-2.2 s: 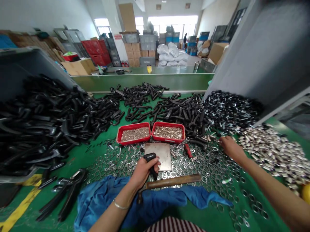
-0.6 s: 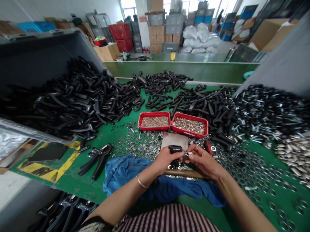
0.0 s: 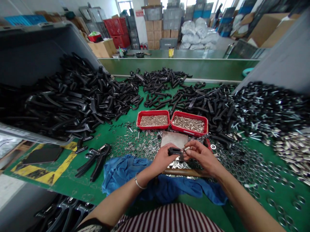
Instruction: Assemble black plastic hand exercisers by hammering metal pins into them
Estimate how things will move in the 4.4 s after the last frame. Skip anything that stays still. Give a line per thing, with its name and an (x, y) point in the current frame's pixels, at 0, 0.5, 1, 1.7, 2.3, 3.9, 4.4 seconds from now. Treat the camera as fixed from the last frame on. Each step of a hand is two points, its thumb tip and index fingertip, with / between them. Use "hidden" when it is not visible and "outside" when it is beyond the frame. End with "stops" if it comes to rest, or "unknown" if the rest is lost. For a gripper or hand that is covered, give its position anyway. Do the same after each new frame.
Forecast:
black plastic exerciser handle: (174, 152) (173, 145) (173, 145) (179, 155) (177, 144) hidden (169, 142)
metal spring: (186, 149) (192, 144) (186, 145) (185, 144) (176, 130) hidden (166, 128)
left hand: (181, 154)/(180, 153) (176, 150)/(175, 141) (179, 150)/(175, 142) (186, 161)/(185, 153) (182, 132)/(181, 133) (175, 134)/(179, 138) (170, 128)/(173, 131)
right hand: (187, 150)/(186, 147) (189, 147)/(188, 142) (184, 146)/(184, 142) (183, 146)/(181, 145) (197, 159)/(198, 161) (153, 132)/(152, 133) (184, 137)/(183, 138)

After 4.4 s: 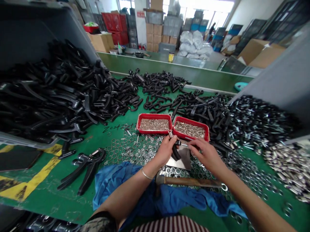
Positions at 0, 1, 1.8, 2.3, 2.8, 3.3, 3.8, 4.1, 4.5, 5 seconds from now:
black plastic exerciser handle: (175, 150) (176, 150) (181, 150) (184, 152) (179, 154) (175, 155) (175, 155) (175, 155) (172, 161) (177, 157)
wooden-handled claw hammer: (185, 182) (185, 182) (185, 182) (185, 182) (185, 182) (183, 182) (218, 178) (216, 179) (216, 173) (203, 167)
metal spring: (171, 135) (179, 138) (182, 142) (181, 146) (183, 150) (184, 154) (184, 154) (184, 154) (184, 156) (184, 159)
left hand: (177, 135)/(178, 138) (181, 140)/(181, 142) (184, 143)/(185, 144) (184, 145)/(185, 146) (187, 155)/(183, 151) (184, 128)/(184, 130) (180, 142)/(181, 141) (177, 148)/(178, 148) (187, 154)/(186, 153) (181, 165)/(180, 148)
right hand: (192, 146)/(190, 147) (184, 145)/(182, 145) (185, 153)/(185, 160) (187, 152)/(185, 162) (193, 171)/(190, 170) (183, 185)/(181, 180) (213, 180)/(211, 176) (210, 174)/(208, 171) (213, 172)/(211, 168) (201, 167)/(200, 169)

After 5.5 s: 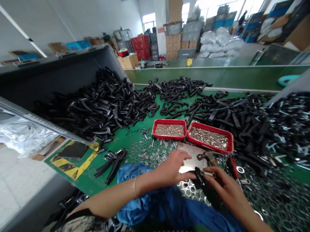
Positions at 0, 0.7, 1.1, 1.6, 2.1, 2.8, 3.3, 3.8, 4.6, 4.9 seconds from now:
black plastic exerciser handle: (199, 176) (198, 173) (198, 175) (210, 187) (224, 203) (207, 175) (206, 177) (204, 213) (187, 171) (187, 171)
black hooked exerciser handle: hidden (182, 104) (190, 168) (202, 159) (215, 167) (195, 161) (200, 155) (207, 189) (183, 160) (183, 160)
metal spring: (209, 173) (213, 172) (210, 166) (220, 170) (230, 179) hidden hidden hidden (199, 158) (199, 158)
left hand: (194, 173)/(191, 156) (179, 110)/(180, 106) (194, 159)/(197, 158) (201, 162)/(200, 157) (210, 171)/(216, 167) (200, 148)/(203, 155) (199, 158)/(199, 153) (219, 221)/(201, 187) (199, 132)/(197, 133) (198, 130)/(197, 131)
right hand: (206, 175)/(204, 171) (209, 171)/(208, 167) (208, 165)/(203, 163) (222, 174)/(214, 167) (235, 181)/(222, 181) (207, 152)/(209, 158) (205, 159)/(205, 163) (206, 192)/(203, 191) (202, 135)/(203, 135) (204, 131)/(201, 132)

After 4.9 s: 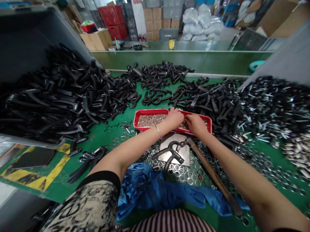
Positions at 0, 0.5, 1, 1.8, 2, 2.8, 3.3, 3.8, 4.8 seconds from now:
black hooked exerciser handle: (167, 149) (167, 149) (167, 149) (177, 144) (176, 144) (174, 146) (181, 152) stops
wooden-handled claw hammer: (207, 168) (207, 168) (207, 168) (209, 162) (201, 162) (215, 189) (212, 190) stops
red-handled screwdriver: (213, 150) (213, 150) (213, 150) (213, 150) (213, 150) (213, 150) (211, 144) (185, 138) (179, 132)
left hand: (181, 118)/(180, 119) (161, 129)/(160, 128) (161, 140)/(159, 139) (176, 150)/(173, 150) (177, 154)/(175, 153) (172, 151)/(170, 138) (175, 156)/(172, 143) stops
right hand: (186, 119)/(184, 119) (188, 139)/(186, 140) (182, 143)/(181, 144) (200, 155)/(201, 152) (198, 155)/(199, 155) (210, 170)/(209, 176) (210, 144)/(216, 147) (182, 138)/(183, 138) (181, 128)/(179, 133)

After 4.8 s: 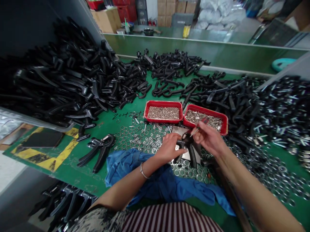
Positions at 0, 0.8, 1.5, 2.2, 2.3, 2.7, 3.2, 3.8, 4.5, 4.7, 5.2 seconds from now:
black hooked exerciser handle: (190, 149) (188, 142) (191, 146) (191, 146) (191, 146) (191, 147) (193, 149) (188, 145) (193, 149) stops
wooden-handled claw hammer: (222, 180) (222, 180) (222, 180) (222, 180) (222, 180) (222, 180) (222, 180) (222, 180) (222, 180) (228, 188) (243, 164)
red-handled screwdriver: (199, 127) (195, 135) (235, 148) (250, 154) stops
left hand: (187, 150)/(183, 140) (187, 149)/(183, 139) (164, 114)/(165, 115) (160, 108)/(160, 109) (166, 113)/(165, 114) (188, 141)/(184, 140) (185, 146)/(186, 142) (181, 145)/(179, 140) (159, 110)/(159, 110) (156, 110)/(157, 110) (167, 111)/(166, 111)
right hand: (200, 123)/(195, 128) (188, 139)/(190, 138) (228, 139)/(231, 142) (170, 112)/(172, 112) (170, 112)/(171, 112) (184, 115)/(183, 116) (195, 144)/(194, 144) (188, 143)/(186, 144) (234, 173)/(233, 170) (224, 188)/(230, 190) (221, 162)/(217, 161)

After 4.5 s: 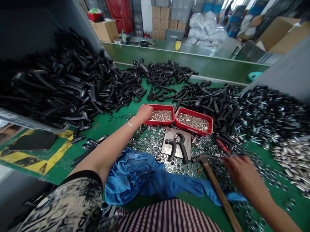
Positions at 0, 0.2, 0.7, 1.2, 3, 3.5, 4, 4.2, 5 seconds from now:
black plastic exerciser handle: (173, 148) (173, 148) (173, 148) (173, 148) (174, 147) (120, 143) (110, 145) (105, 146) (87, 150)
black hooked exerciser handle: (183, 148) (183, 148) (183, 148) (183, 148) (183, 149) (130, 147) (108, 148) (98, 148) (98, 148)
wooden-handled claw hammer: (215, 184) (212, 179) (215, 149) (200, 150) (203, 143) (208, 171) (199, 181) (203, 182) (204, 177)
left hand: (152, 113)/(153, 114) (150, 114)/(151, 114) (159, 114)/(159, 114) (171, 132)/(171, 133) (182, 154)/(172, 146) (124, 143)/(123, 141) (119, 130)/(122, 129) (134, 125)/(136, 127) (185, 140)/(186, 138)
right hand: (218, 167)/(217, 165) (211, 182)/(216, 183) (204, 155)/(202, 156) (197, 150)/(196, 158) (197, 145)/(198, 153) (205, 175)/(204, 167) (201, 177)/(195, 167) (204, 167)/(198, 160) (199, 140)/(200, 136)

